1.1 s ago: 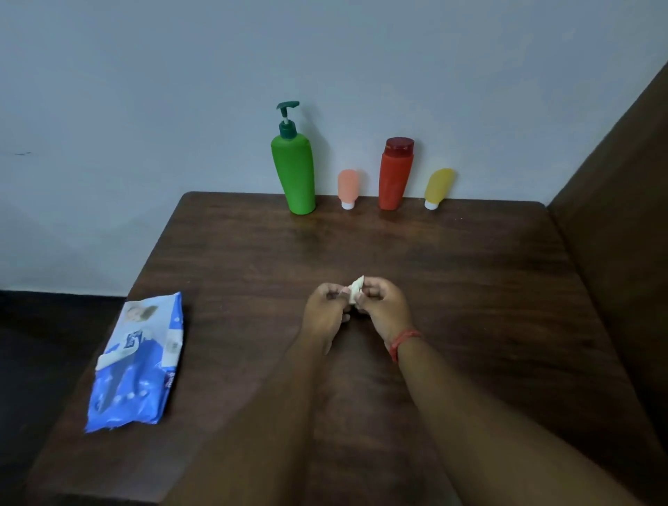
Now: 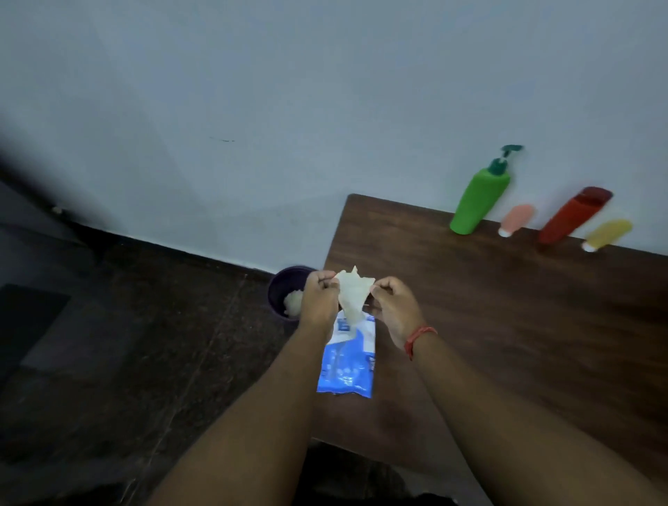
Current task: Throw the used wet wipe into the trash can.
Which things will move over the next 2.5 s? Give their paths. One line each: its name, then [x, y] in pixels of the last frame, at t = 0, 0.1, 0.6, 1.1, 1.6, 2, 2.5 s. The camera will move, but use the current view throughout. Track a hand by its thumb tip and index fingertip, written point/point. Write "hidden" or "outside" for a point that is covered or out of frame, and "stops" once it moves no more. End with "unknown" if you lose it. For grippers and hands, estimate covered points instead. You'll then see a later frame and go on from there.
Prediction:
used white wet wipe: [354, 291] [319, 279] [260, 267] [229, 246] [243, 248] [267, 267] [287, 284]
left hand: [333, 285]/[335, 278] [298, 274]/[300, 269] [258, 266]/[259, 251] [215, 243]/[224, 229] [221, 250]/[240, 237] [253, 265]/[255, 261] [273, 287]/[280, 279]
right hand: [372, 292]/[372, 293] [339, 280]/[338, 278] [258, 274]/[270, 262] [244, 249]/[249, 245] [248, 250]/[250, 245] [278, 274]/[283, 271] [290, 296]/[298, 285]

